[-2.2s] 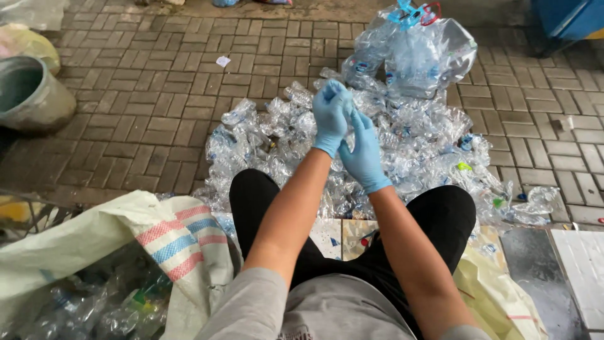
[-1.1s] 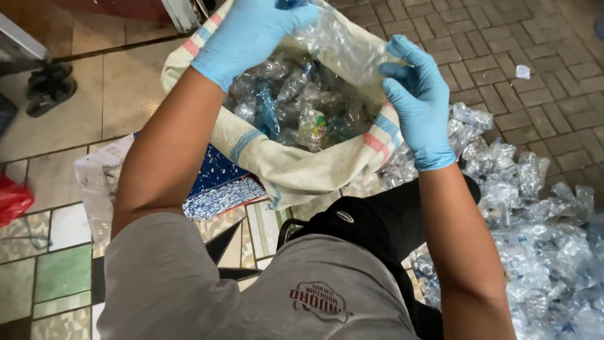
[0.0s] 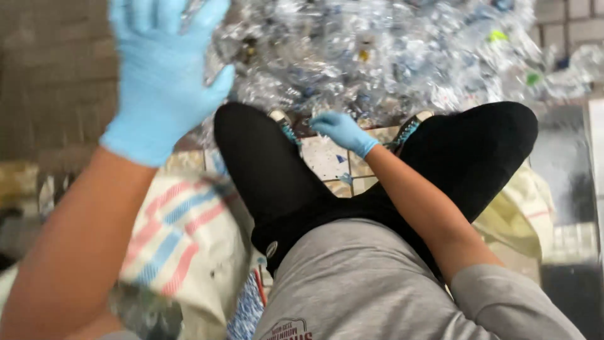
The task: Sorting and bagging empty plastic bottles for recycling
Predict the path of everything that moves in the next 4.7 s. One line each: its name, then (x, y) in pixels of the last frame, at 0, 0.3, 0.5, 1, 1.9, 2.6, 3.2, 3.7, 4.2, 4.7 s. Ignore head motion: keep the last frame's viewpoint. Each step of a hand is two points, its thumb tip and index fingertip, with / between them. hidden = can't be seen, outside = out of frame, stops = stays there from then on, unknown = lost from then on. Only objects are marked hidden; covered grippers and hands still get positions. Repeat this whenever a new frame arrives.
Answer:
clear plastic bottle: hidden (330, 131) (330, 131) (336, 120) (351, 93) (324, 105) (365, 150) (366, 137) (379, 156) (355, 103)
left hand: (227, 62)/outside (346, 50)/(346, 11) (354, 63)/(345, 37) (352, 71)/(343, 45) (348, 82)/(326, 53) (330, 115)/(343, 104) (340, 146)/(377, 159) (341, 149)/(356, 132) (342, 149)/(404, 158) (363, 108)/(356, 120)
right hand: (317, 128)/(313, 125) (354, 148)/(354, 150) (359, 154)/(358, 157) (340, 149)/(339, 156) (364, 109)/(363, 111) (351, 122)/(345, 136) (397, 102)/(360, 77) (405, 69)/(397, 82) (401, 81)/(389, 87) (335, 75)/(344, 73)

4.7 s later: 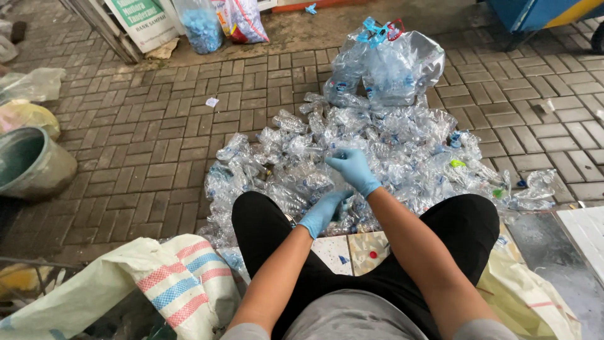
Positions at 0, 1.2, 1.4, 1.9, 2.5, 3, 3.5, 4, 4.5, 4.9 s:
clear plastic bottle: (343, 181) (346, 184) (353, 180) (341, 152) (365, 190) (363, 161) (364, 148) (329, 158) (126, 297) hidden
left hand: (352, 191)/(348, 202) (357, 196)/(355, 198) (365, 199)/(352, 193) (349, 171)/(341, 175) (366, 197)/(373, 215) (382, 184)/(370, 178) (376, 169)/(367, 171) (334, 177)/(318, 168) (134, 331)/(115, 305) outside
right hand: (325, 161)/(332, 161) (341, 157)/(339, 155) (343, 157)/(343, 154) (332, 146)/(338, 138) (388, 134)/(374, 156) (349, 129)/(353, 142) (351, 128)/(356, 134) (326, 133)/(320, 130) (216, 274)/(174, 251) (225, 283)/(188, 270)

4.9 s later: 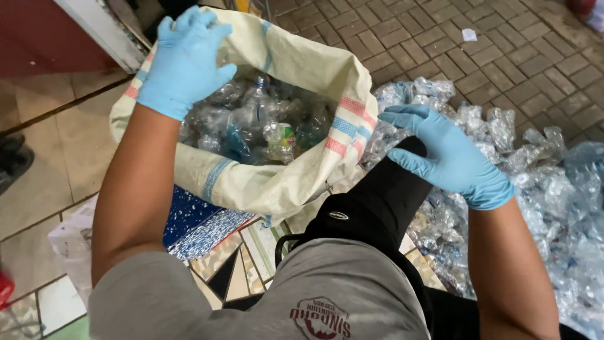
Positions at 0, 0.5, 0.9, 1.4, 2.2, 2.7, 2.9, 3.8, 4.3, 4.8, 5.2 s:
clear plastic bottle: hidden hidden hidden hidden hidden (492, 226) (490, 199) (476, 258) (500, 258) (504, 234) (534, 241)
left hand: (230, 65)/(231, 26) (422, 135)/(478, 65) (487, 186)/(487, 168) (493, 224)/(501, 209) (500, 194)/(491, 182) (488, 230)/(474, 220) (500, 220)/(498, 213) (470, 233)/(438, 244) (489, 256)/(489, 261) (493, 248)/(499, 228) (488, 252)/(509, 266)
right hand: (396, 156)/(387, 117) (459, 164)/(483, 126) (432, 218)/(449, 203) (381, 226)/(384, 220) (388, 186)/(391, 176) (513, 246)/(498, 247) (505, 228)/(493, 229) (534, 267)/(528, 230) (560, 257)/(548, 244) (531, 208)/(530, 215) (597, 226)/(586, 208)

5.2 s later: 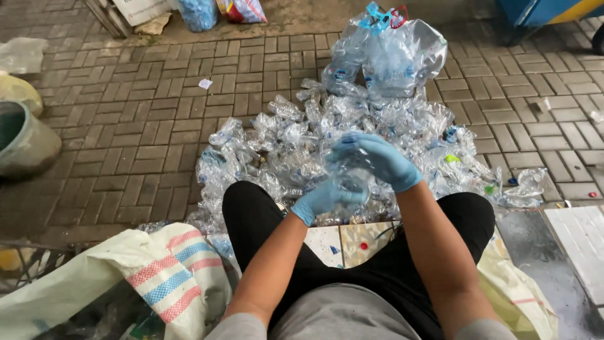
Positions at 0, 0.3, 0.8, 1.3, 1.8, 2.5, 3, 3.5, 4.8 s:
clear plastic bottle: (351, 175) (383, 213) (356, 179) (341, 141) (345, 140) (349, 170) (347, 156) (347, 155) (340, 139)
left hand: (350, 203)/(365, 197) (363, 229)/(363, 228) (361, 198)/(352, 187) (352, 158)/(343, 158) (357, 164)/(352, 165) (355, 185)/(356, 172) (353, 172)/(345, 156) (357, 178)/(351, 173) (336, 143)/(337, 143)
right hand: (350, 142)/(339, 137) (364, 162)/(343, 157) (347, 158)/(347, 154) (328, 139)/(335, 133) (330, 141)/(338, 133) (342, 137)/(343, 145) (337, 132)/(343, 135) (334, 142)/(339, 140) (337, 136)/(345, 128)

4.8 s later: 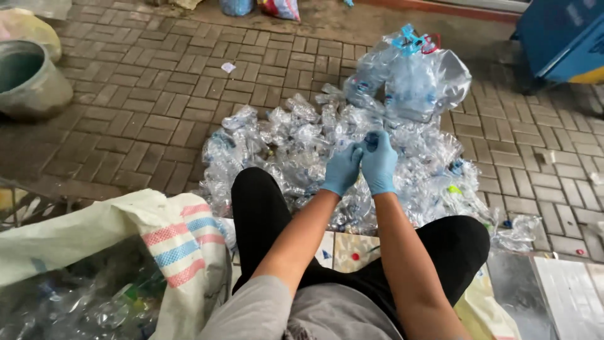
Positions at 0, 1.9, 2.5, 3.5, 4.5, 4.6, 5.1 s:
clear plastic bottle: hidden hidden hidden (371, 228) (340, 234) (331, 251) (329, 255)
right hand: (362, 142)/(372, 136) (188, 192)/(161, 182) (371, 203)/(369, 196) (363, 246)/(366, 238) (358, 212)/(356, 190) (348, 221)/(344, 202) (328, 224)/(330, 227)

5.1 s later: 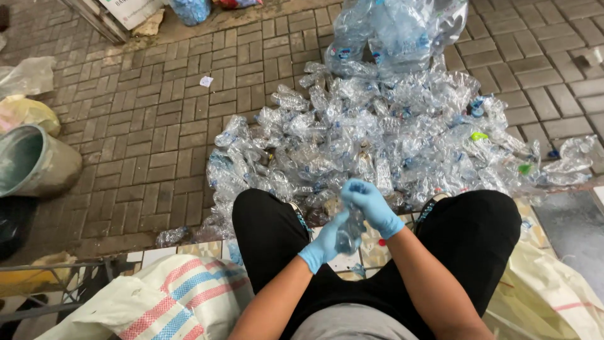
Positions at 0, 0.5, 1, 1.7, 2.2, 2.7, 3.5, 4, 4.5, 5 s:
clear plastic bottle: (350, 225) (349, 198) (357, 229) (349, 209) (355, 224) (357, 233) (349, 195) (345, 197) (351, 214) (349, 234)
left hand: (347, 210)/(358, 221) (359, 216)/(347, 207) (361, 239)/(367, 245) (363, 228)/(352, 223) (370, 243)/(368, 243) (349, 224)/(359, 236) (360, 211)/(353, 209) (360, 207)/(359, 206) (363, 223)/(362, 220) (339, 229)/(358, 245)
right hand: (339, 197)/(342, 199) (339, 186)/(346, 181) (362, 201)/(330, 196) (342, 194)/(344, 186) (370, 194)/(348, 192) (366, 204)/(365, 213) (341, 183)/(343, 185) (338, 187)/(343, 189) (361, 202)/(339, 188) (356, 202)/(342, 197)

